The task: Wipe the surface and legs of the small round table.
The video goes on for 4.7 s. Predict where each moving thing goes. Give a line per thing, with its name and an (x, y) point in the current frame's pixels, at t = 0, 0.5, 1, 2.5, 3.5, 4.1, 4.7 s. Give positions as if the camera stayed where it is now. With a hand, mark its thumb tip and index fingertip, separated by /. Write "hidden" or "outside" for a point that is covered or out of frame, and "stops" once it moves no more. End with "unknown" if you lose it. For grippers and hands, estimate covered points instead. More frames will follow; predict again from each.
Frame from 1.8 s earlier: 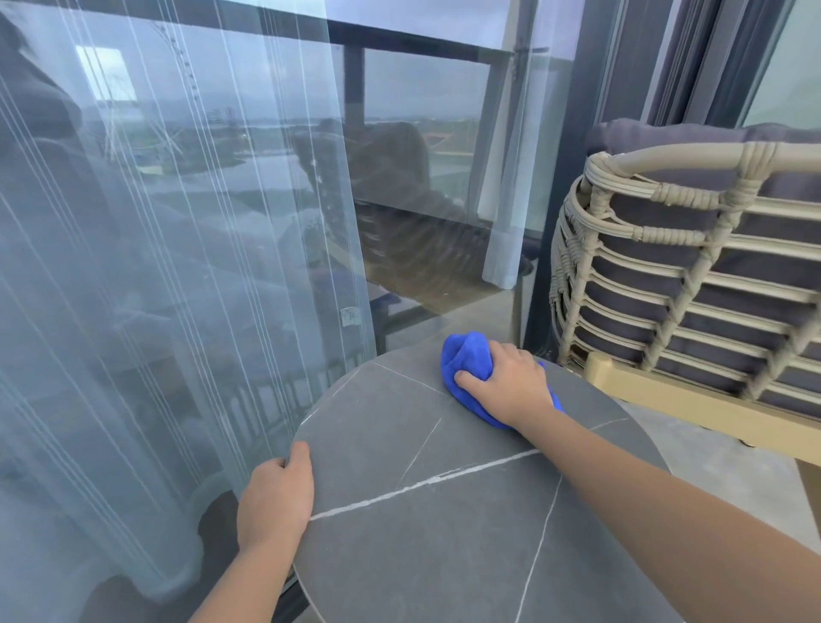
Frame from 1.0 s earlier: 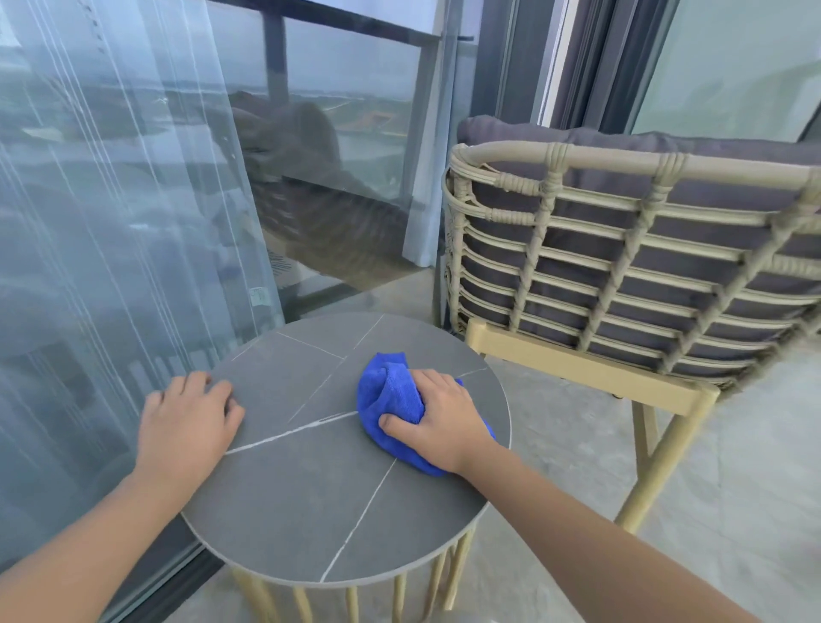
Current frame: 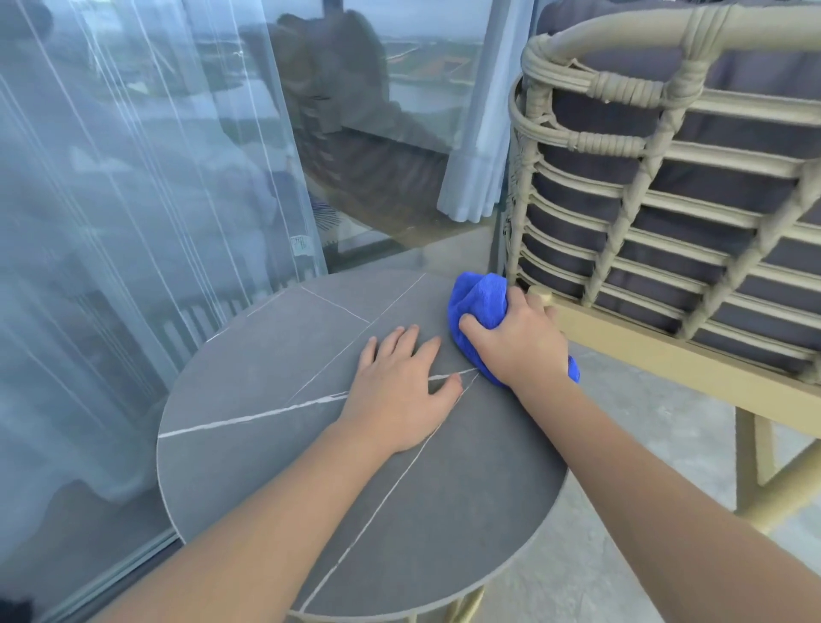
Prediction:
blue cleaning cloth: (484, 319) (482, 318) (478, 314) (590, 428) (534, 461) (500, 534) (507, 506)
left hand: (454, 371)/(438, 331) (452, 375)/(436, 337) (452, 380)/(435, 342) (553, 384)/(505, 339) (583, 415)/(544, 362) (571, 408)/(549, 364) (569, 406)/(550, 363)
right hand: (468, 316)/(499, 307) (468, 315)/(498, 304) (465, 317)/(497, 304) (620, 415)/(586, 422) (544, 443)/(536, 440) (513, 516)/(498, 527) (511, 490)/(501, 494)

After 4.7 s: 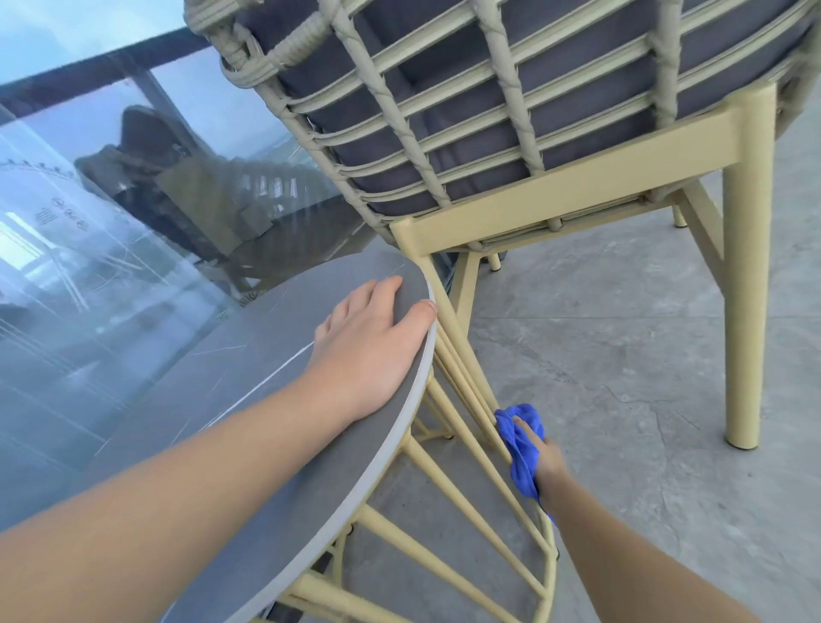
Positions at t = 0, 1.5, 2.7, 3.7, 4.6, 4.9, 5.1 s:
blue cleaning cloth: (520, 446) (511, 421) (461, 337) (506, 452) (555, 526) (542, 484) (529, 453)
left hand: (424, 296)/(406, 272) (420, 290)/(406, 272) (429, 298)/(407, 292) (428, 317)/(415, 288) stops
right hand: (514, 427)/(508, 438) (505, 401)/(507, 412) (466, 310)/(456, 305) (508, 422)/(501, 419) (576, 513)/(557, 520) (577, 466)/(544, 453) (572, 428)/(527, 431)

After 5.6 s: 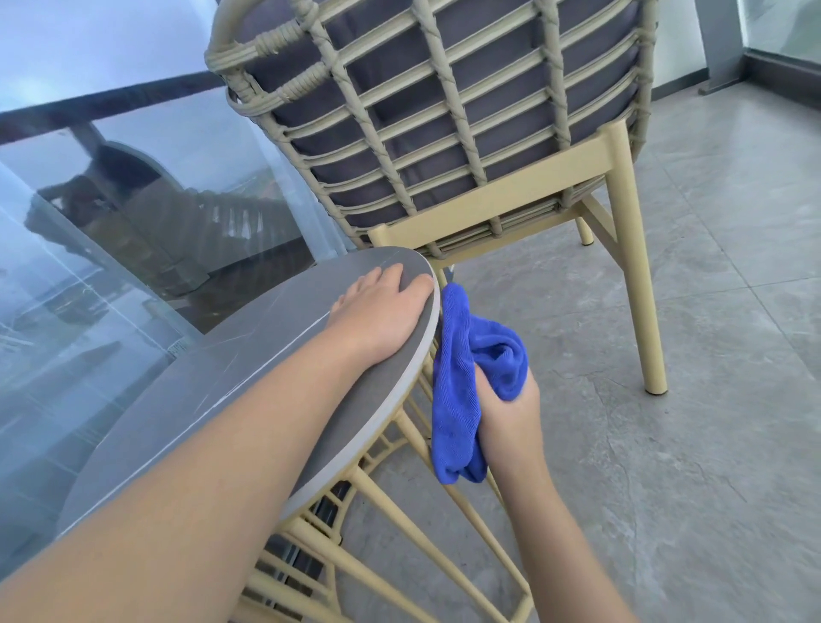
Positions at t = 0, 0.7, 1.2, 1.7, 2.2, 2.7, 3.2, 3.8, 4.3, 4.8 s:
blue cleaning cloth: (470, 379) (533, 498) (511, 469) (454, 403) (468, 449) (526, 557) (517, 560) (416, 452) (427, 434) (484, 387)
small round table with gray top and yellow legs: (272, 392) (272, 392) (272, 392) (272, 392) (272, 392) (272, 392) (272, 392) (288, 390) (304, 391) (320, 391)
left hand: (423, 274)/(410, 275) (424, 268)/(413, 301) (416, 273)/(423, 278) (399, 354)/(404, 330) (409, 369)/(406, 353) (414, 365)/(410, 342) (412, 362)/(409, 340) (365, 395)/(364, 368) (348, 506)/(347, 366) (360, 505)/(365, 364)
right hand: (456, 365)/(473, 379) (520, 488)/(535, 512) (506, 463)/(520, 489) (452, 412)/(455, 393) (461, 466)/(472, 467) (512, 535)/(501, 541) (512, 566)/(513, 587) (386, 474)/(402, 426) (390, 458)/(426, 405) (458, 399)/(475, 385)

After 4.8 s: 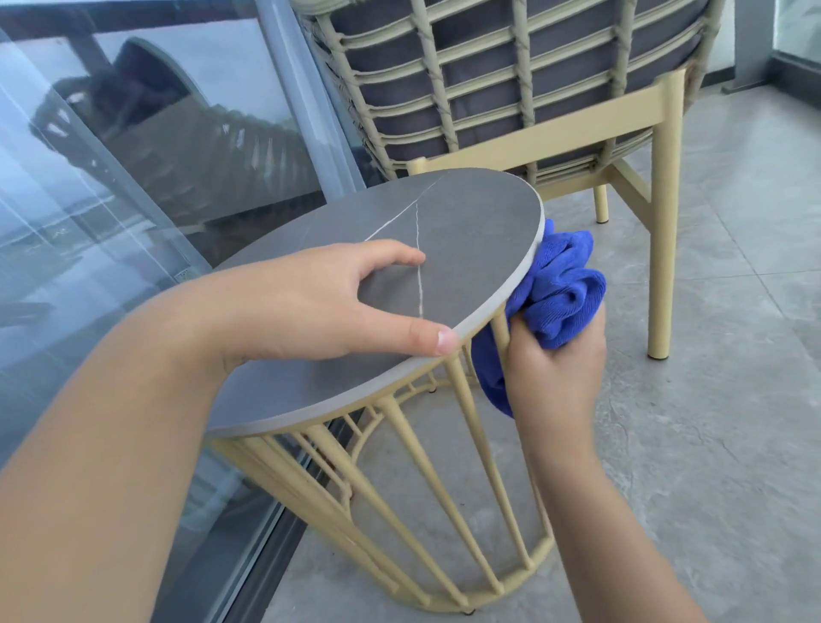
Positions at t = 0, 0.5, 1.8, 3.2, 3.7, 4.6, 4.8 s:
blue cleaning cloth: (545, 298) (655, 250) (612, 299) (608, 448) (611, 364) (635, 367) (633, 370)
small round table with gray top and yellow legs: (359, 306) (389, 301) (399, 298) stops
left hand: (472, 345)/(444, 250) (594, 303)/(531, 222) (612, 269)/(534, 208) (603, 271)/(537, 216) (607, 272)/(533, 215) stops
right hand: (514, 311)/(536, 295) (648, 243)/(648, 233) (602, 262)/(607, 240) (627, 431)/(611, 441) (612, 340)/(607, 329) (690, 306)/(715, 283) (704, 286)/(699, 274)

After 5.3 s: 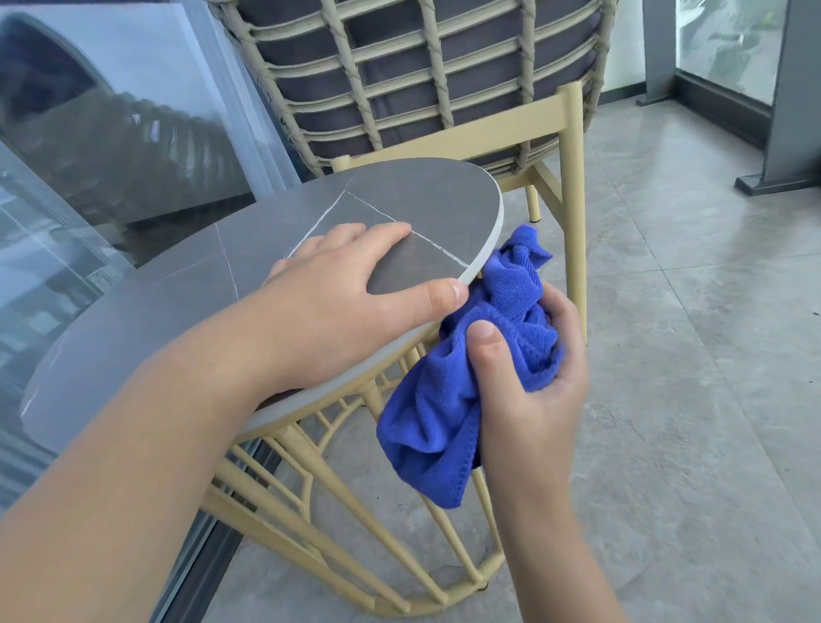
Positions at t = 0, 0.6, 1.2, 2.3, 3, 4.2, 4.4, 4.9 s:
blue cleaning cloth: (464, 370) (477, 418) (499, 493) (489, 455) (477, 394) (462, 356) (481, 323) (517, 315)
left hand: (466, 280)/(419, 220) (466, 280)/(418, 222) (463, 275)/(425, 224) (465, 278)/(421, 225) (396, 275)/(379, 238) (291, 279)/(253, 264) (326, 278)/(269, 268) (382, 270)/(339, 244)
right hand: (484, 326)/(515, 278) (500, 391)/(513, 348) (522, 467)/(524, 445) (504, 425)/(520, 393) (485, 391)/(527, 331) (397, 385)/(472, 317) (433, 334)/(489, 272) (534, 273)/(527, 244)

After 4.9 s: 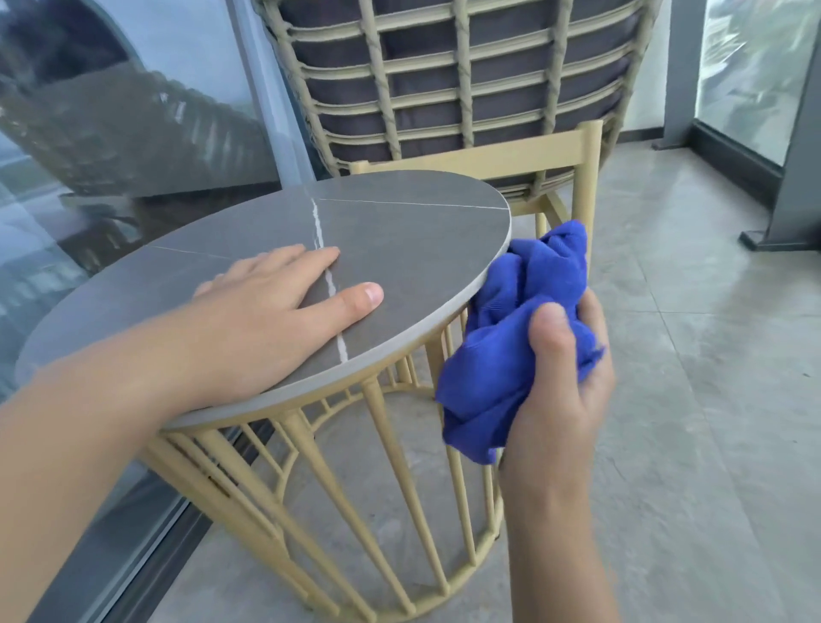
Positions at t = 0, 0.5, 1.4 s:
blue cleaning cloth: (516, 340) (492, 392) (500, 539)
right hand: (537, 302)/(533, 272) (490, 366)/(517, 331) (492, 513)/(496, 509)

